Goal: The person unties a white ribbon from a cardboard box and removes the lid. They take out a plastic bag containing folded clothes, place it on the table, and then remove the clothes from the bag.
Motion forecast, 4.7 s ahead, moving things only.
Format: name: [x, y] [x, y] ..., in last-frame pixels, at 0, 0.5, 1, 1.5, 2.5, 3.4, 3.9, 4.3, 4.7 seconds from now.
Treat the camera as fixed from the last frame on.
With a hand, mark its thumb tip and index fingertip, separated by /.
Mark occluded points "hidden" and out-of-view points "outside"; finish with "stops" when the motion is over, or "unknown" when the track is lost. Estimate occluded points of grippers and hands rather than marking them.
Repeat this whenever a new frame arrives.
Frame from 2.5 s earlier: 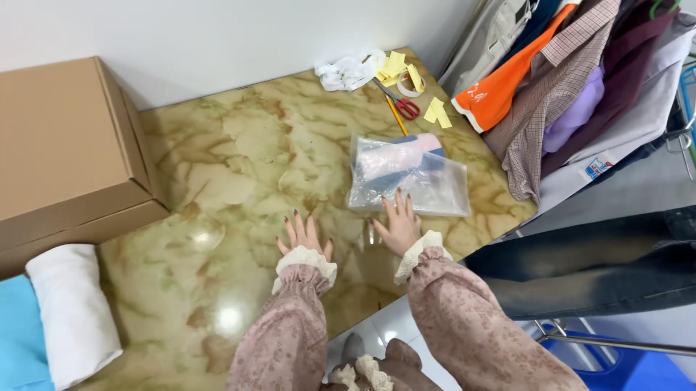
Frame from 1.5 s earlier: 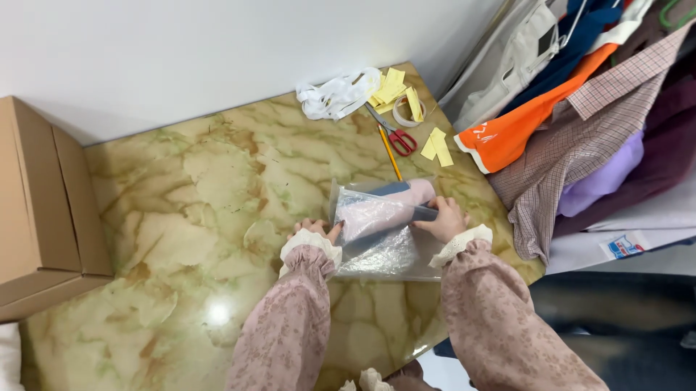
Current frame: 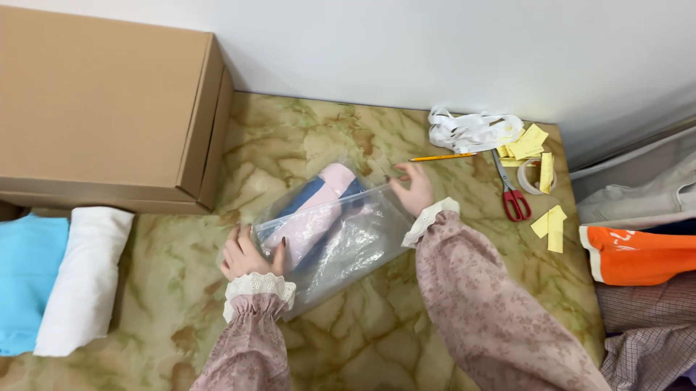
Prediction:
clear plastic zip bag: [324, 234] [341, 224] [343, 227] [343, 225] [338, 251] [361, 254] [355, 243] [349, 237] [351, 238]
pink and blue rolled garment: [310, 217] [319, 209] [314, 210] [312, 213] [312, 213] [313, 205] [307, 195] stops
yellow pencil: [443, 157] [457, 171] [449, 193] [484, 186] [500, 199] stops
left hand: [286, 243]/[250, 226] [305, 233]/[285, 217] [303, 233]/[283, 218] [300, 233]/[279, 226] [363, 301]/[356, 307] [318, 272]/[323, 240] [365, 303]/[355, 281] [394, 336]/[389, 308] [388, 329]/[384, 318]
right hand: [390, 182]/[394, 167] [414, 179]/[424, 177] [446, 209]/[455, 200] [485, 197]/[490, 195] [416, 266]/[402, 279] [434, 288]/[432, 299] [426, 287]/[421, 291] [415, 305]/[410, 308] [412, 308]/[407, 311]

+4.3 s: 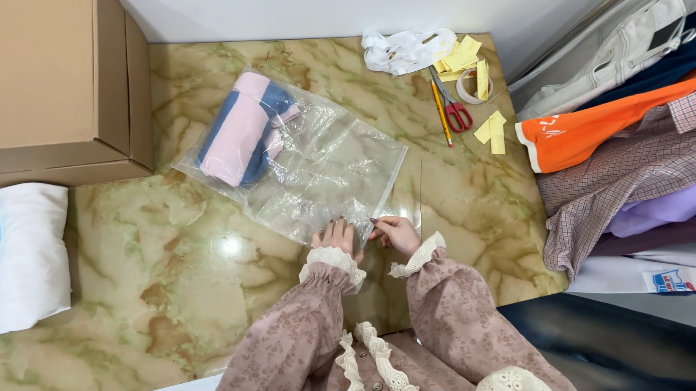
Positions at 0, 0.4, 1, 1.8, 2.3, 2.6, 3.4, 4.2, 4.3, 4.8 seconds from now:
clear plastic zip bag: [296, 165] [298, 167] [299, 166] [299, 163] [304, 168] [301, 175] [296, 170] [313, 180] [307, 178] [304, 178]
pink and blue rolled garment: [244, 129] [244, 129] [244, 129] [244, 129] [244, 129] [244, 129] [239, 125] [255, 127] [266, 133] [275, 141]
left hand: [359, 253]/[351, 229] [354, 249]/[349, 241] [356, 248]/[350, 244] [356, 244]/[349, 241] [351, 238]/[352, 250] [328, 250]/[329, 262] [196, 172]/[189, 171] [204, 172]/[204, 174] [200, 169]/[198, 175] [227, 166]/[208, 152]
right hand: [374, 221]/[370, 226] [372, 224]/[367, 228] [374, 229]/[368, 229] [372, 232]/[367, 231] [365, 225]/[371, 238] [350, 233]/[361, 232] [229, 171]/[216, 134] [234, 183]/[240, 165] [257, 186]/[266, 172] [276, 174]/[267, 123]

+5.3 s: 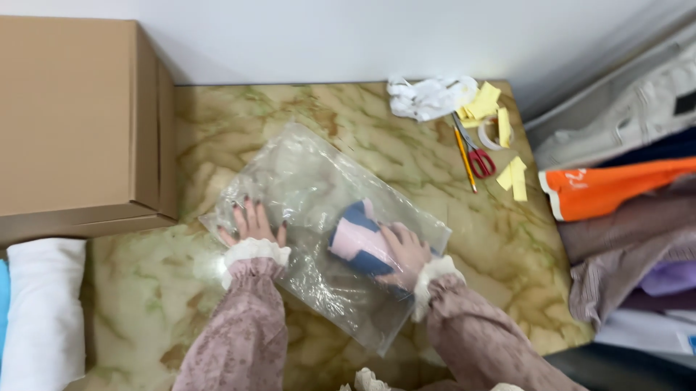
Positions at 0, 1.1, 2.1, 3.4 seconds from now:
pink and blue rolled garment: [375, 248] [487, 303] [447, 315] outside
left hand: [283, 228]/[257, 206] [383, 277]/[367, 245] [446, 339]/[395, 289] [9, 344]/outside
right hand: [376, 284]/[380, 225] [474, 302]/[506, 288] [444, 311]/[442, 278] [113, 297]/[117, 279]

